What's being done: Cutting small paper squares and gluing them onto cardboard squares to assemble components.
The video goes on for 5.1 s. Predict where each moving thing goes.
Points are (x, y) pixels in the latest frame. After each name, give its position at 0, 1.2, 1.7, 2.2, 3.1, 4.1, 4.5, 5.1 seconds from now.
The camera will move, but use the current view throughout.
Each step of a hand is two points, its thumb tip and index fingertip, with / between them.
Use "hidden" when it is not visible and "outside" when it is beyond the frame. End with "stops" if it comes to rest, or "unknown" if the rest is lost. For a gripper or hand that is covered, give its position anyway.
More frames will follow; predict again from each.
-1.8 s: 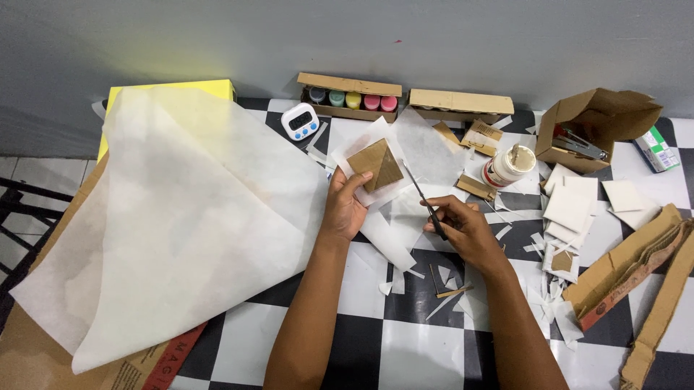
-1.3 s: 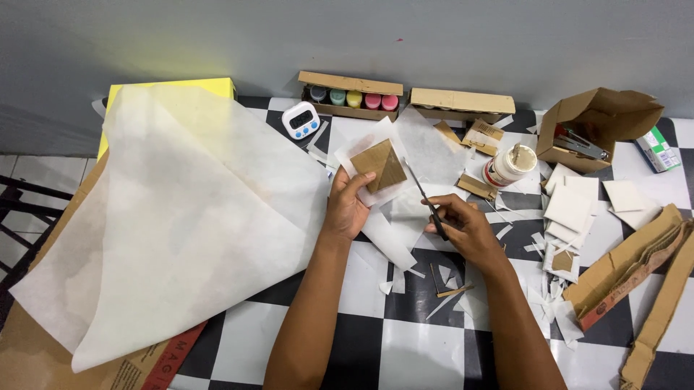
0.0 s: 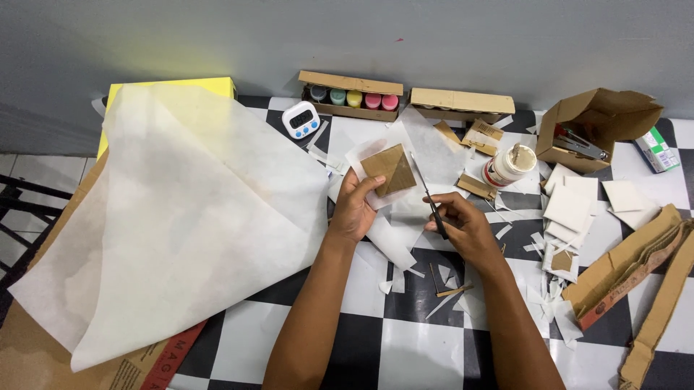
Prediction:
cardboard square on white paper backing: (387, 170) (394, 174) (398, 176) (398, 176) (403, 180) (410, 183) (410, 184) (403, 179)
black-handled scissors: (432, 202) (435, 200) (437, 200) (437, 199) (440, 199) (443, 198) (444, 198) (451, 191)
left hand: (383, 177)/(379, 155) (389, 179)/(384, 155) (393, 180)/(390, 157) (393, 183)/(389, 159) (398, 185)/(395, 163) (404, 189)/(403, 167) (403, 189)/(402, 169) (399, 186)/(395, 162)
right hand: (427, 224)/(428, 199) (429, 220)/(433, 197) (432, 221)/(436, 196) (432, 218)/(437, 195) (433, 219)/(438, 195) (435, 217)/(443, 192) (434, 218)/(443, 192) (440, 210)/(449, 189)

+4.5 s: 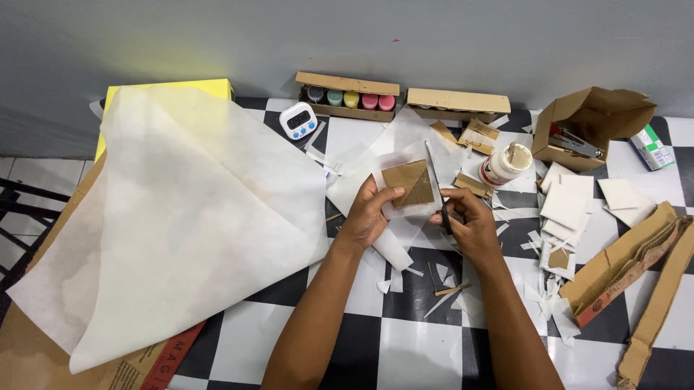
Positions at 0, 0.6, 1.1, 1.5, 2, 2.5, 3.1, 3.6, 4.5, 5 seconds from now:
cardboard square on white paper backing: (408, 183) (401, 178) (396, 177) (406, 184) (423, 200) (422, 200) (419, 197) stops
left hand: (400, 189)/(399, 168) (396, 185)/(392, 161) (391, 183)/(387, 162) (402, 186)/(403, 171) (410, 189)/(423, 184) (418, 194)/(426, 191) (417, 190)/(423, 187) (418, 191)/(424, 187) (417, 189)/(424, 183) (417, 187)/(424, 181)

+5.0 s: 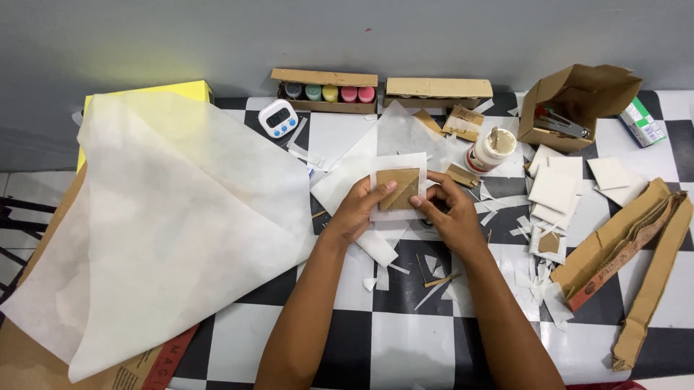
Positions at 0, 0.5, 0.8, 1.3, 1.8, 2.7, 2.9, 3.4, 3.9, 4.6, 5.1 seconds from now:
cardboard square on white paper backing: (398, 188) (398, 188) (398, 188) (406, 195) (411, 196) (404, 191) (404, 190) (400, 191) (400, 191) (395, 188) (393, 184)
wooden glue spreader stick: (494, 138) (494, 138) (494, 138) (494, 138) (494, 138) (495, 136) (501, 138) (511, 141) (503, 137) (543, 128) (431, 180)
left hand: (395, 182)/(403, 174) (397, 181)/(403, 173) (401, 186)/(404, 177) (406, 193)/(411, 176) (414, 208)/(415, 183) (404, 198)/(405, 180) (404, 197)/(406, 180) (402, 196)/(403, 179) (401, 197)/(402, 180) (396, 195)/(396, 179) (398, 191)/(395, 176)
right hand: (415, 200)/(421, 171) (415, 198)/(422, 171) (415, 199)/(422, 171) (419, 188)/(425, 184) (423, 186)/(425, 190) (495, 129)/(501, 130) (505, 131)/(509, 129) (521, 137)/(522, 128) (510, 133)/(512, 129) (587, 122)/(584, 115) (462, 191)/(464, 186)

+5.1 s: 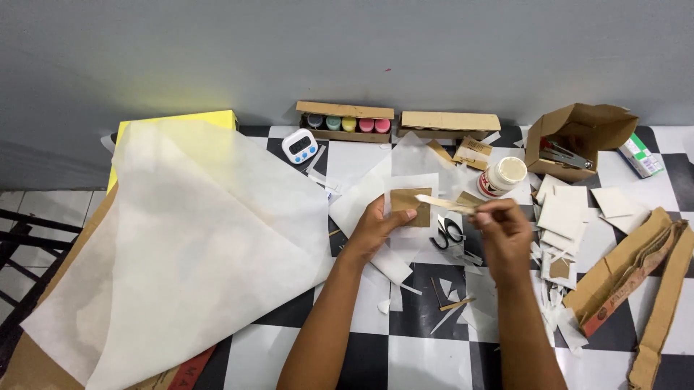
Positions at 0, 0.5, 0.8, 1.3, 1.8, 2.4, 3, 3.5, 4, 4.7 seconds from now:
wooden glue spreader stick: (446, 204) (428, 203) (437, 200) (445, 198) (426, 202) (430, 200) (450, 199) (437, 201) stops
right hand: (477, 214)/(479, 210) (455, 214)/(456, 210) (465, 212)/(465, 208) (470, 210)/(470, 206) (451, 214)/(452, 209) (456, 211)/(456, 208) (474, 210)/(474, 205) (465, 210)/(461, 207) (459, 210)/(455, 207) (458, 209)/(455, 207)

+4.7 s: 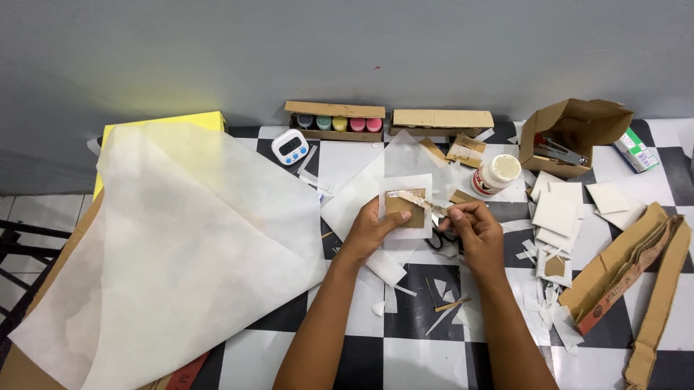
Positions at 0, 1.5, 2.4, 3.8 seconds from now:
wooden glue spreader stick: (425, 204) (524, 172) (509, 168) (444, 198)
right hand: (451, 210)/(447, 208) (548, 169)/(549, 173) (512, 161)/(516, 163) (472, 201)/(471, 200)

